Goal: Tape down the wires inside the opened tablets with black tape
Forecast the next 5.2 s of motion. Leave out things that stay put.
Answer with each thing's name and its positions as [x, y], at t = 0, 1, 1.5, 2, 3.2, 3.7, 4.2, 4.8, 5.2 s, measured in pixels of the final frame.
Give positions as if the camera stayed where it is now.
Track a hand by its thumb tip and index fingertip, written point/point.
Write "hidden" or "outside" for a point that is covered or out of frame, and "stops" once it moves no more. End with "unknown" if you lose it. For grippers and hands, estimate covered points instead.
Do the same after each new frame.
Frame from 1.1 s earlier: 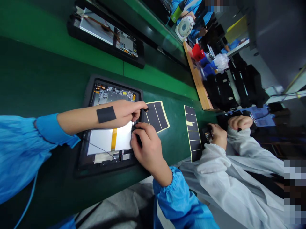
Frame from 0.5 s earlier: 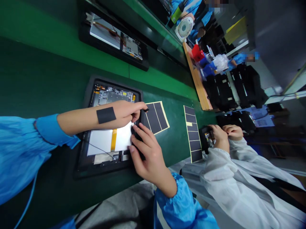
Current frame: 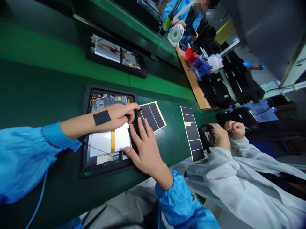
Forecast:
opened tablet on black foam tray: [110, 131] [113, 137] [159, 53] [143, 24] stops
opened tablet on black foam pad: [116, 53] [116, 53] [116, 53] [137, 64] [131, 88] [119, 126] [129, 133] [126, 140] [125, 136]
small wired speaker module: hidden hidden hidden hidden [142, 154] [142, 154] [142, 154] [137, 159] [145, 161]
small strip of black tape: [140, 109] [73, 149] [97, 43] hidden hidden outside [63, 136] hidden hidden
left hand: [124, 117]/[141, 111] [101, 163]/[70, 139] [110, 55]/[96, 43] [117, 58]/[108, 48] [115, 101]/[5, 14] [55, 123]/outside [85, 151]/[63, 127] [118, 195]/[144, 187] [108, 183]/[131, 173]
right hand: [123, 148]/[129, 125] [139, 145]/[140, 141] [174, 62]/[172, 65] [152, 49]/[155, 50] [150, 62]/[148, 68] [125, 90]/[127, 85] [133, 156]/[144, 133] [134, 158]/[131, 149] [144, 158]/[138, 153]

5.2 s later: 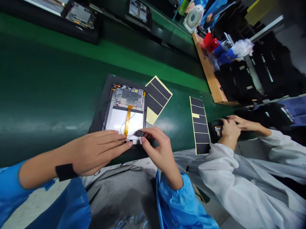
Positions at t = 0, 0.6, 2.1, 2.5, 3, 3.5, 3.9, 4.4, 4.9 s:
small wired speaker module: [140, 134] [139, 142] [135, 143] [134, 143] [133, 143] [134, 141] [135, 144] stops
left hand: [109, 152]/[129, 147] [113, 150]/[129, 145] [111, 146]/[131, 142] [111, 147]/[131, 141] [111, 146]/[129, 140] [112, 147]/[132, 142] [118, 158]/[131, 145] [127, 152]/[137, 138] [128, 147]/[136, 136]
right hand: [143, 137]/[138, 132] [141, 150]/[144, 148] [139, 145]/[141, 145] [139, 144]/[139, 144] [137, 148]/[132, 142] [138, 147]/[133, 145] [146, 149]/[140, 144] [139, 148]/[131, 140] [143, 142]/[140, 134]

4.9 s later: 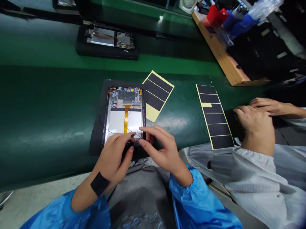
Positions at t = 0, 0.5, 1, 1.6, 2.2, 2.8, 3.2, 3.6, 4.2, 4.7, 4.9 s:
small strip of black tape: [133, 135] [145, 141] [136, 140] [135, 140] [136, 142] stops
left hand: [129, 146]/[135, 134] [129, 145]/[136, 125] [129, 147]/[132, 144] [127, 149]/[131, 145] [130, 152]/[137, 145] [128, 143]/[135, 144] [128, 144]/[133, 144] [134, 142]/[132, 145] [127, 142]/[133, 143] [130, 139]/[130, 141] [130, 140]/[133, 139]
right hand: [140, 140]/[136, 132] [150, 139]/[149, 142] [139, 140]/[140, 143] [139, 140]/[141, 142] [140, 139]/[141, 143] [140, 139]/[141, 142] [139, 138]/[150, 138] [138, 148]/[137, 141] [136, 154]/[137, 142] [138, 153]/[136, 149] [136, 154]/[136, 150]

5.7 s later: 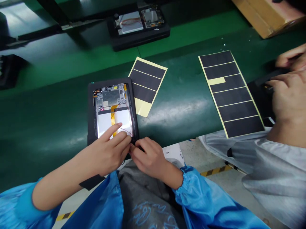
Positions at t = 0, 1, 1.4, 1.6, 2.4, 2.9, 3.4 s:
left hand: [128, 147]/[127, 144] [117, 140]/[123, 141] [119, 145]/[124, 147] [122, 148]/[125, 148] [112, 150]/[122, 149] [117, 144]/[127, 143] [115, 141]/[127, 142]

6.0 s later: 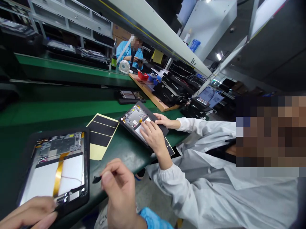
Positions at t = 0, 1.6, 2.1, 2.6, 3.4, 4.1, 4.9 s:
right hand: [94, 181]/[96, 180] [153, 129]/[148, 128] [66, 212]/[73, 185] [78, 193]/[77, 170] [67, 217]/[74, 186] [64, 214]/[73, 185] [101, 186]/[95, 183]

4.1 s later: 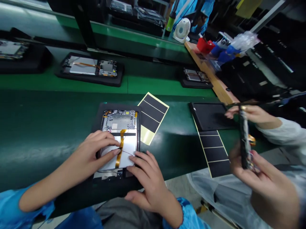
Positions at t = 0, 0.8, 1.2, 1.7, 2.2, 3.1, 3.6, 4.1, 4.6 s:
short piece of black tape: hidden [151, 180] [132, 207] [139, 180] [123, 172] [125, 173] [122, 174] [122, 179] [125, 177]
left hand: [119, 151]/[120, 147] [102, 173]/[110, 166] outside/[128, 217] [90, 212]/[106, 191] [103, 192]/[116, 174] [105, 196]/[120, 181] [98, 199]/[114, 184] [109, 184]/[123, 174] [114, 184]/[124, 179]
right hand: [123, 202]/[127, 169] [151, 184]/[146, 179] [133, 207]/[135, 212] [136, 187]/[138, 180] [126, 176]/[130, 174] [129, 172]/[133, 172] [127, 172]/[130, 180] [123, 181]/[131, 180] [126, 179]/[133, 176]

